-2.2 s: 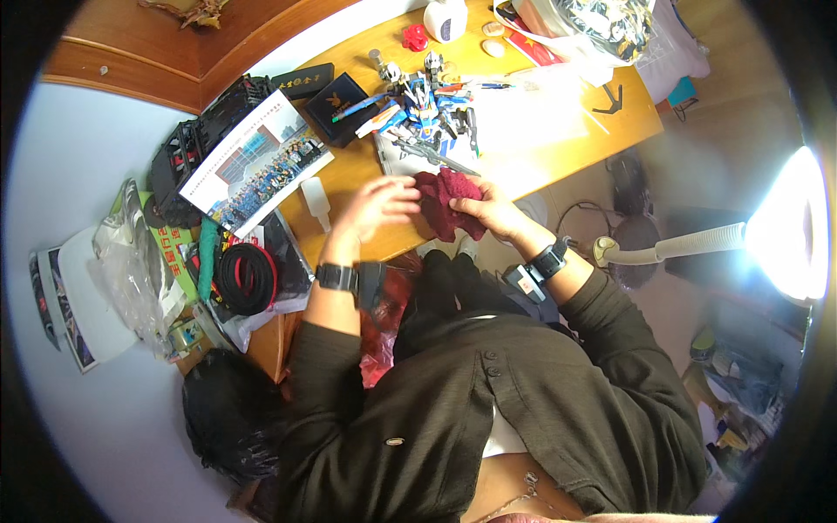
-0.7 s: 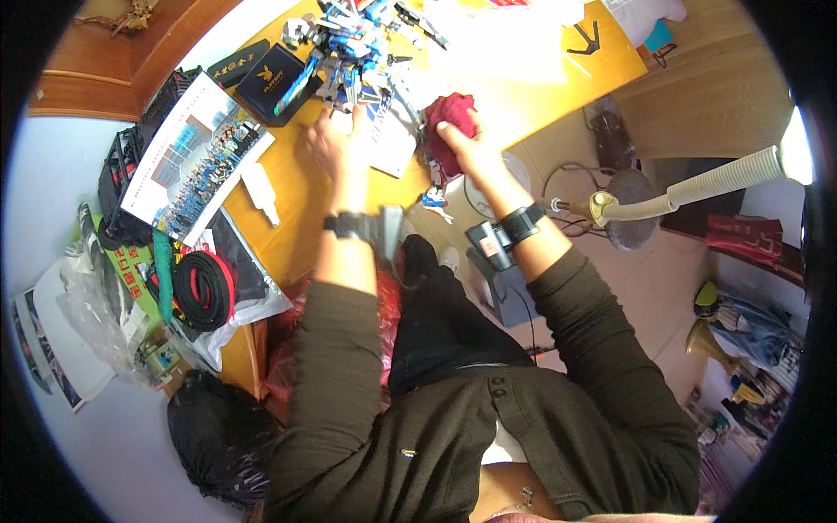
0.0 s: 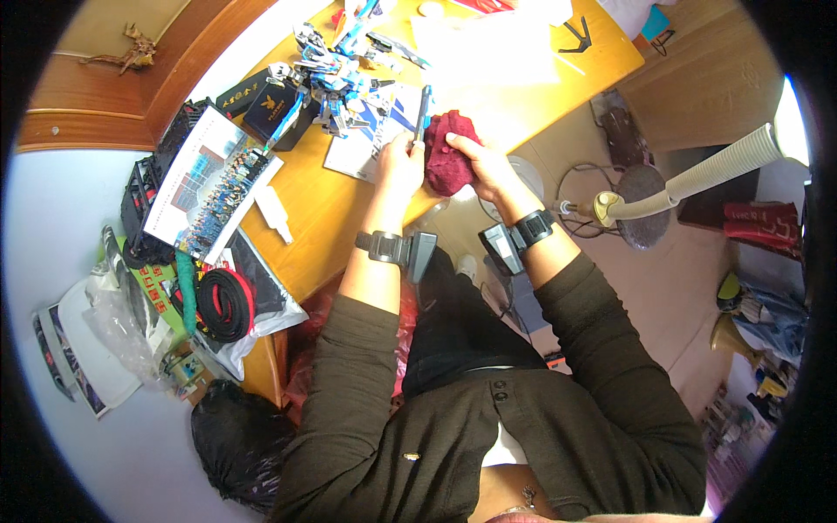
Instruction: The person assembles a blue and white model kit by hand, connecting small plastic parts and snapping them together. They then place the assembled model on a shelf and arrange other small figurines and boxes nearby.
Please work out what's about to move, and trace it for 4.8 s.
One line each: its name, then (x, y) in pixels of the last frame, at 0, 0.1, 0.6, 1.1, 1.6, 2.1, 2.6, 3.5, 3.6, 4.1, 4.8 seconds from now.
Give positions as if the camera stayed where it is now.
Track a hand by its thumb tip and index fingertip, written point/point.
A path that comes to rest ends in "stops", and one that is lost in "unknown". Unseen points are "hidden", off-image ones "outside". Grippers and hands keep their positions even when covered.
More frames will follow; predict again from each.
dark red cloth: (449, 154) (455, 151) (462, 103) (470, 99) stops
model arm with gray and blue rifle: (421, 131) (411, 144) (356, 191) (373, 197) (432, 124) (399, 78) (388, 81) (398, 93) (398, 93) (379, 127) (350, 130)
left hand: (417, 144)/(413, 141) (413, 149)/(407, 145) (388, 178)/(386, 181) (424, 182)/(421, 182) (430, 200)/(427, 197) (375, 151)/(362, 131) (386, 134)/(365, 108) (390, 141)/(374, 116) (391, 141)/(374, 116) (373, 146)/(357, 125) (308, 132)/(312, 123)
right hand: (450, 136)/(444, 122) (463, 130)/(456, 116) (465, 108)/(482, 78) (434, 194)/(428, 180) (432, 161)/(428, 150) (390, 132)/(385, 127) (388, 134)/(384, 119) (393, 137)/(388, 121) (394, 137)/(389, 120) (431, 135)/(418, 108) (447, 138)/(440, 108)

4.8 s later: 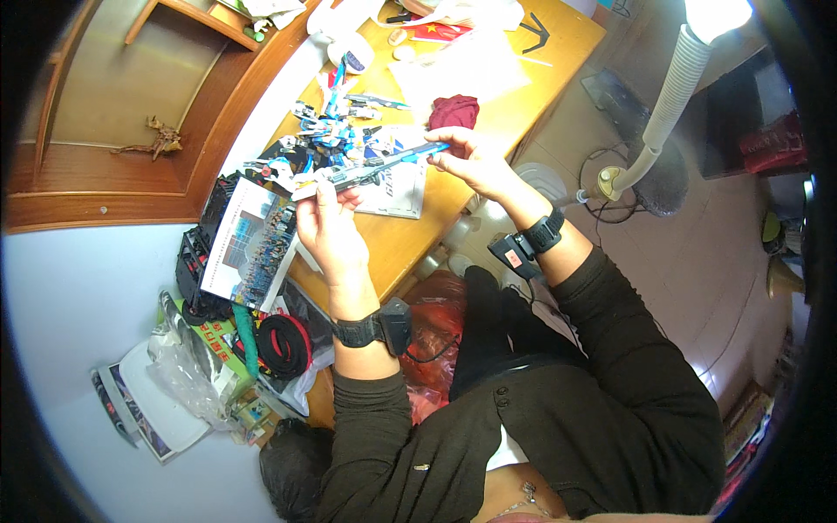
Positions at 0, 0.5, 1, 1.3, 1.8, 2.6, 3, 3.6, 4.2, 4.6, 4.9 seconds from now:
model arm with gray and blue rifle: (351, 174) (331, 165) (333, 156) (336, 154) (341, 157) (348, 149) (351, 157) (347, 167) stops
left hand: (320, 183)/(324, 176) (340, 178)/(319, 166) (345, 177)/(323, 158) (349, 175)/(329, 157) (356, 181)/(333, 168) (363, 165)/(345, 161) (369, 173)/(350, 168) (370, 184)/(347, 177) (364, 186)/(341, 179) stops
right hand: (435, 161)/(424, 138) (404, 173)/(396, 158) (388, 176)/(382, 165) (385, 177)/(380, 165) (386, 180)/(381, 168) (388, 188)/(386, 176) (391, 199)/(388, 186) (397, 202)/(392, 185) (393, 199)/(386, 177) (389, 198)/(381, 181) (390, 192)/(381, 178)

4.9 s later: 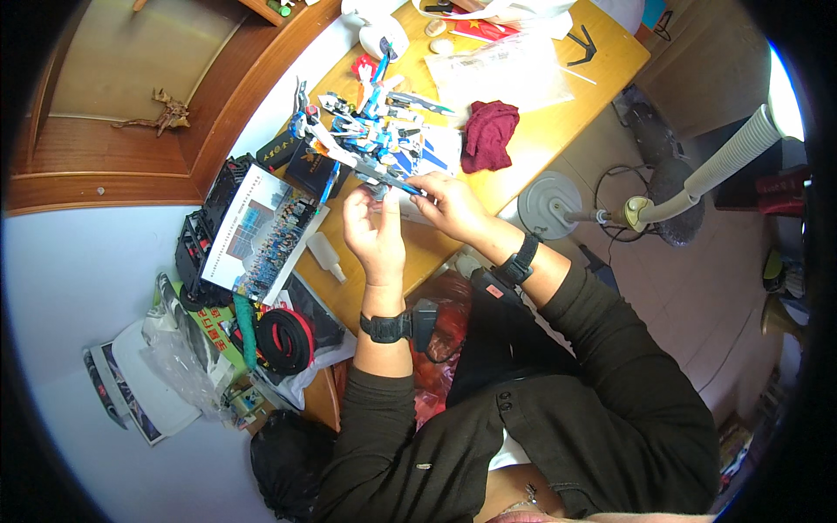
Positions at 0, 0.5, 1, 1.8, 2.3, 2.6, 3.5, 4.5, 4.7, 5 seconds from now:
model arm with gray and blue rifle: (370, 170) (409, 128) (413, 122) (438, 150) (440, 155) (451, 142) (398, 169) (377, 167) (389, 154) (393, 157)
left hand: (391, 194)/(373, 184) (419, 182)/(391, 155) (416, 183)/(392, 160) (416, 177)/(398, 154) (436, 200)/(415, 161) (456, 211)/(403, 162) (418, 205)/(397, 181) (403, 199)/(382, 185) (410, 188)/(389, 175) (410, 190)/(388, 178)
right hand: (417, 200)/(409, 183) (437, 182)/(432, 164) (445, 185)/(436, 171) (458, 240)/(438, 233) (464, 250)/(438, 251) (469, 249)/(440, 244) (435, 221)/(427, 206) (417, 216)/(407, 199) stops

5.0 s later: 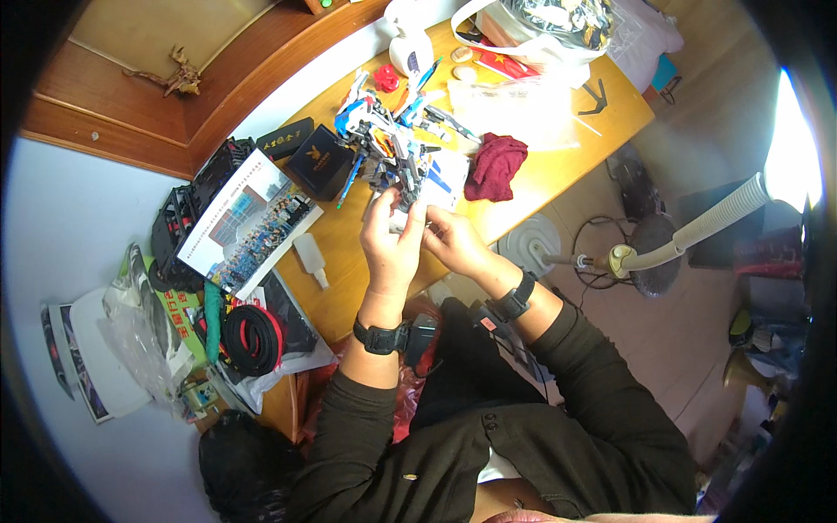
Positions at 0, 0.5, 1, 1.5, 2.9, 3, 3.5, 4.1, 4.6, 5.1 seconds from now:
dark red cloth: (496, 166) (496, 166) (496, 166) (496, 166) (439, 176) (439, 179) (450, 163) (432, 201) (431, 208) (409, 210)
left hand: (419, 205)/(400, 190) (417, 204)/(394, 187) (413, 204)/(389, 187) (400, 213)/(376, 194) (414, 242)/(373, 200) (414, 242)/(373, 200) (413, 243)/(372, 199) (412, 243)/(374, 199) (413, 243)/(368, 198) (389, 235)/(344, 198)
right hand: (421, 231)/(415, 213) (416, 227)/(413, 209) (423, 219)/(420, 204) (461, 187)/(459, 178) (423, 190)/(420, 181) (423, 195)/(419, 186) (439, 179)/(433, 166) (421, 216)/(414, 207) (441, 222)/(430, 206) (395, 224)/(390, 211)

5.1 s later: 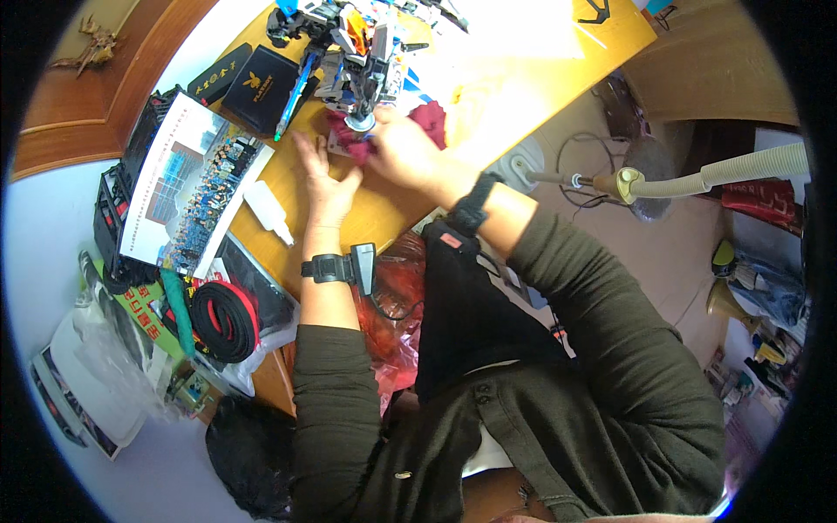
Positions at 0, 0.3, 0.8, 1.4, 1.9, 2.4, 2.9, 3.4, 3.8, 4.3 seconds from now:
dark red cloth: (386, 131) (368, 133) (394, 143) (458, 107) (445, 55) (421, 104) (349, 197) (301, 155) (308, 202) (312, 219)
blue and white robot model on base: (356, 42) (356, 42) (356, 42) (356, 42) (356, 42) (356, 42) (356, 42) (356, 42) (356, 42) (340, 34)
model arm with gray and blue rifle: (371, 81) (371, 81) (371, 81) (371, 81) (371, 81) (371, 81) (371, 81) (371, 81) (371, 81) (341, 80)
left hand: (359, 166)/(298, 130) (352, 165)/(299, 132) (367, 179)/(322, 132) (363, 174)/(321, 132) (372, 172)/(324, 135) (370, 171)/(325, 133) (380, 184)/(349, 163) (364, 122)/(341, 104) (354, 178)/(336, 157) (323, 131)/(300, 116)
right hand: (366, 151)/(357, 137) (349, 162)/(338, 148) (395, 189)/(383, 172) (443, 149)/(434, 127) (426, 75)/(419, 58) (415, 152)/(403, 132) (389, 183)/(377, 146) (428, 145)/(414, 115) (423, 146)/(411, 116) (436, 91)/(438, 76)

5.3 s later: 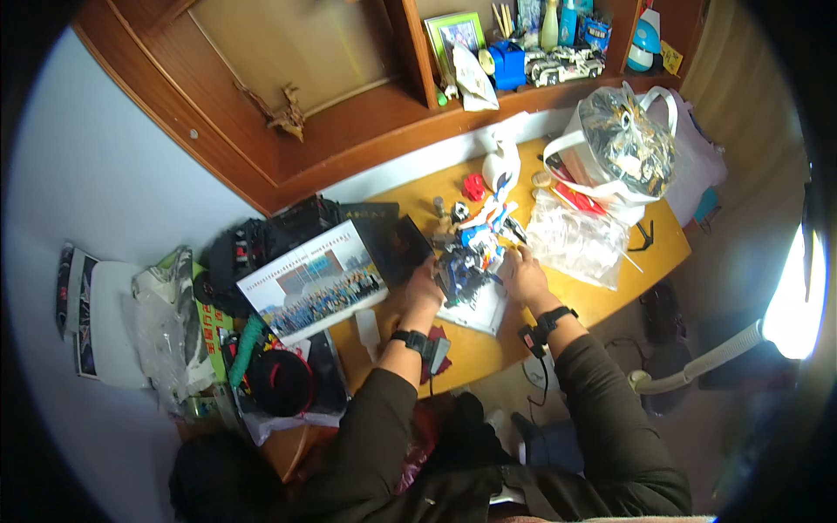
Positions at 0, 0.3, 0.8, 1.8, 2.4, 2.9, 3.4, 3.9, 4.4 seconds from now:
blue and white robot model on base: (473, 248) (478, 267) (479, 266) (476, 271) (507, 259) (526, 245) (540, 255) stops
model arm with gray and blue rifle: (458, 277) (460, 290) (455, 294) (451, 296) (481, 289) (508, 275) hidden hidden hidden
left hand: (441, 276)/(436, 257) (437, 269)/(443, 262) (453, 282)/(451, 264) (425, 307)/(418, 292) (477, 352)/(463, 316) (491, 337)/(476, 303) (385, 296)/(378, 281) (300, 175)/(303, 181) (305, 129)/(297, 139)
right hand: (509, 278)/(512, 252) (507, 287)/(516, 260) (511, 297)/(523, 273) (507, 305)/(521, 283) (528, 308)/(546, 289) (541, 315)/(558, 296) (447, 358)/(443, 339) (377, 281)/(370, 267) (391, 237)/(387, 226)

